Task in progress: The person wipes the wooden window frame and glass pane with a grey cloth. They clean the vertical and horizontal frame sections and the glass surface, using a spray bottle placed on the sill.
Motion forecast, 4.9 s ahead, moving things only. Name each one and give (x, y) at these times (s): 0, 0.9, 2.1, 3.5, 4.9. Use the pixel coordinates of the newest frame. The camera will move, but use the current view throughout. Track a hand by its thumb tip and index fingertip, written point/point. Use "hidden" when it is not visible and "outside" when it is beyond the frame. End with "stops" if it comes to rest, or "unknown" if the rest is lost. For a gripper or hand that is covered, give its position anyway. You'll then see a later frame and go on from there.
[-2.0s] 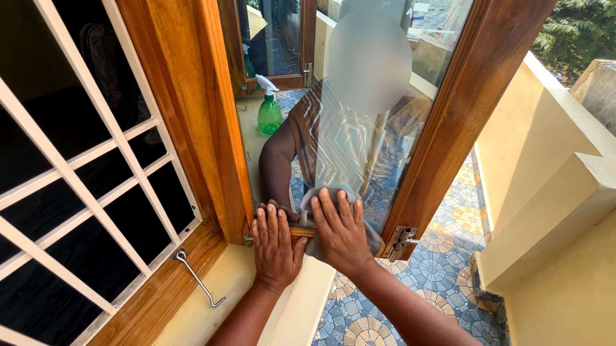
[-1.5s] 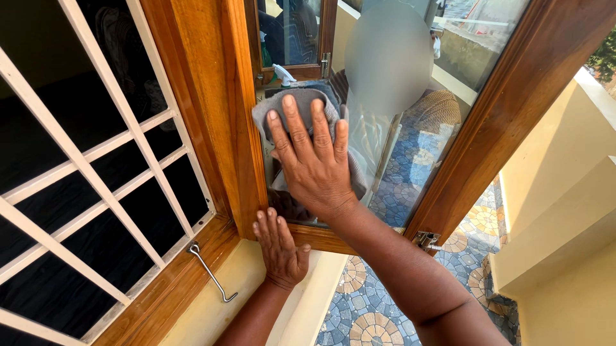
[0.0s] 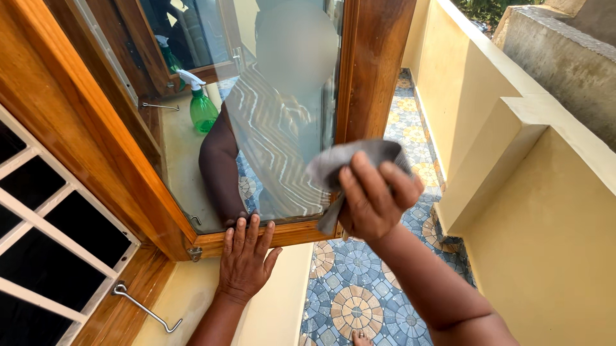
grey cloth: (354, 171) (346, 186) (363, 94) (358, 233) (318, 227)
left hand: (280, 251)/(270, 223) (280, 248)/(274, 220) (281, 248)/(276, 221) (281, 250)/(276, 223) (292, 272)/(287, 260)
right hand: (333, 191)/(340, 170) (321, 188)/(347, 160) (341, 86)/(388, 54) (364, 222)/(360, 214) (298, 245)/(306, 224)

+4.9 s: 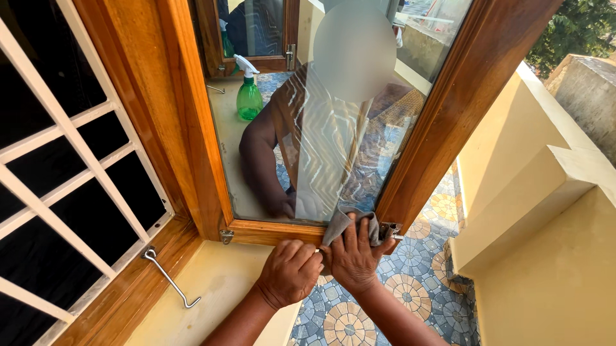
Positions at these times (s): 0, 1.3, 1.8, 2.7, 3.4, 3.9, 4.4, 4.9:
grey cloth: (348, 231) (259, 206) (270, 176) (273, 186) (244, 197) (253, 191) (247, 192) (270, 189)
left hand: (320, 266)/(318, 254) (279, 225)/(260, 206) (257, 158)/(221, 148) (256, 168)/(229, 156) (211, 178)/(204, 165) (250, 177)/(236, 180) (235, 184)/(217, 187) (286, 186)/(272, 177)
right hand: (326, 243)/(337, 224) (284, 225)/(270, 213) (314, 171)/(321, 151) (309, 168)/(319, 147) stops

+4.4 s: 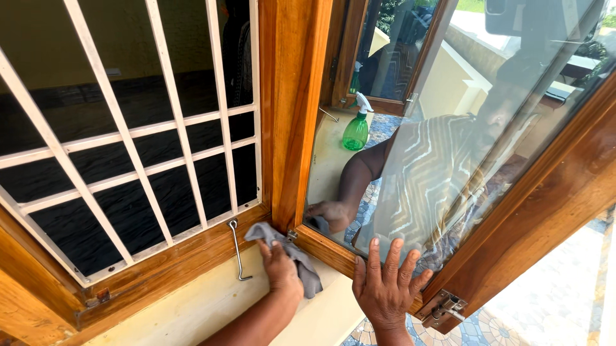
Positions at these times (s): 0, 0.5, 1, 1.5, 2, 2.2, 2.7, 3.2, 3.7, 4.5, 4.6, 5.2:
grey cloth: (287, 256) (312, 263) (314, 256) (294, 220) (291, 125) (292, 139) (278, 203) (296, 231) (317, 263) (339, 313) (356, 311) (355, 273)
left hand: (278, 244)/(262, 237) (330, 268)/(319, 250) (339, 263)/(318, 245) (305, 197)/(278, 177) (321, 110)/(295, 72) (321, 123)/(293, 86) (311, 198)/(288, 170) (330, 224)/(307, 198) (356, 269)/(332, 241) (344, 335)/(363, 291) (338, 329)/(364, 282) (339, 283)/(357, 256)
right hand: (359, 261)/(376, 243) (362, 263)/(379, 244) (362, 264)/(378, 246) (364, 266)/(380, 247) (363, 268)/(379, 250) (363, 273)/(381, 256) (368, 274)/(386, 260) (372, 272)/(386, 256) (377, 299)/(385, 274) outside/(357, 335) outside/(352, 322) (330, 291)/(347, 269)

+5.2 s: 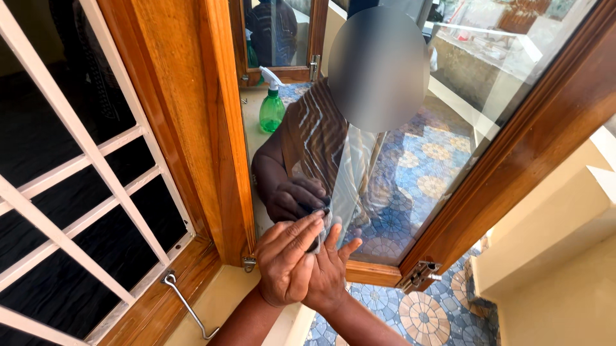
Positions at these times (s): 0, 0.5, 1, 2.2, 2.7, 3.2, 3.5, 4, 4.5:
grey cloth: (318, 235) (299, 252) (254, 263) (402, 225) (311, 299) (327, 311) (312, 304) (279, 273) (348, 235)
left hand: (306, 253)/(316, 219) (282, 268)/(287, 241) (190, 312)/(186, 247) (244, 317)/(242, 261) (190, 334)/(188, 292) unknown
right hand: (299, 262)/(309, 234) (267, 267)/(290, 231) (203, 279)/(213, 226) (341, 238)/(417, 154) (285, 306)/(304, 265) (306, 332)/(331, 297) (295, 319)/(298, 288) (232, 301)/(245, 243) (316, 245)/(339, 190)

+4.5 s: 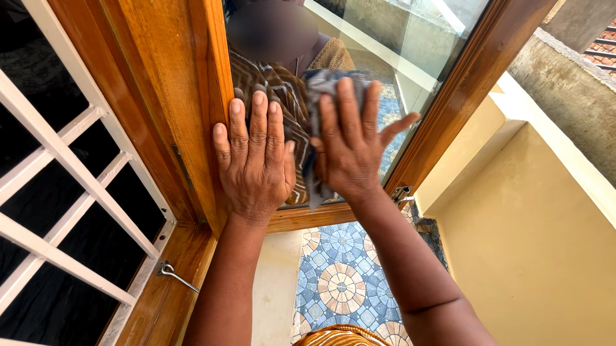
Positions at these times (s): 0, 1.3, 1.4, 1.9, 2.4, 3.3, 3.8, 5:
grey cloth: (337, 125) (280, 164) (277, 182) (283, 206) (350, 220) (343, 195) (330, 242) (320, 132)
left hand: (290, 142)/(272, 105) (285, 157)/(279, 123) (279, 153)/(275, 120) (271, 155)/(247, 122) (288, 198)/(264, 169) (301, 190)/(286, 162) (327, 231)/(333, 210) (314, 166)/(303, 130)
right hand: (315, 135)/(327, 93) (255, 174)/(269, 133) (252, 183)/(262, 146) (269, 215)/(270, 188) (334, 221)/(345, 200) (345, 158)/(356, 151) (338, 209)/(339, 209) (318, 142)/(340, 111)

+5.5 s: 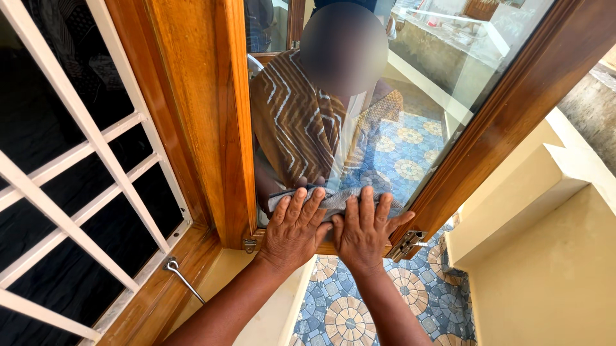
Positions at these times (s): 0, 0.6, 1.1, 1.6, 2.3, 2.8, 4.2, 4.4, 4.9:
grey cloth: (335, 204) (331, 228) (418, 158) (419, 200) (412, 236) (373, 274) (303, 236) (303, 248) (249, 199)
left hand: (329, 227)/(325, 199) (324, 258)/(323, 230) (386, 170)/(401, 135) (390, 206)/(407, 175) (378, 245)/(390, 220) (349, 284)/(362, 251) (305, 263)/(296, 234) (306, 279)/(298, 249) (246, 228)/(218, 203)
right hand: (337, 216)/(350, 197) (343, 243)/(341, 229) (423, 169)/(423, 151) (406, 212)/(410, 196) (391, 242)/(387, 235) (381, 294)/(372, 279) (310, 259)/(308, 241) (319, 269)/(308, 253) (265, 239)/(249, 217)

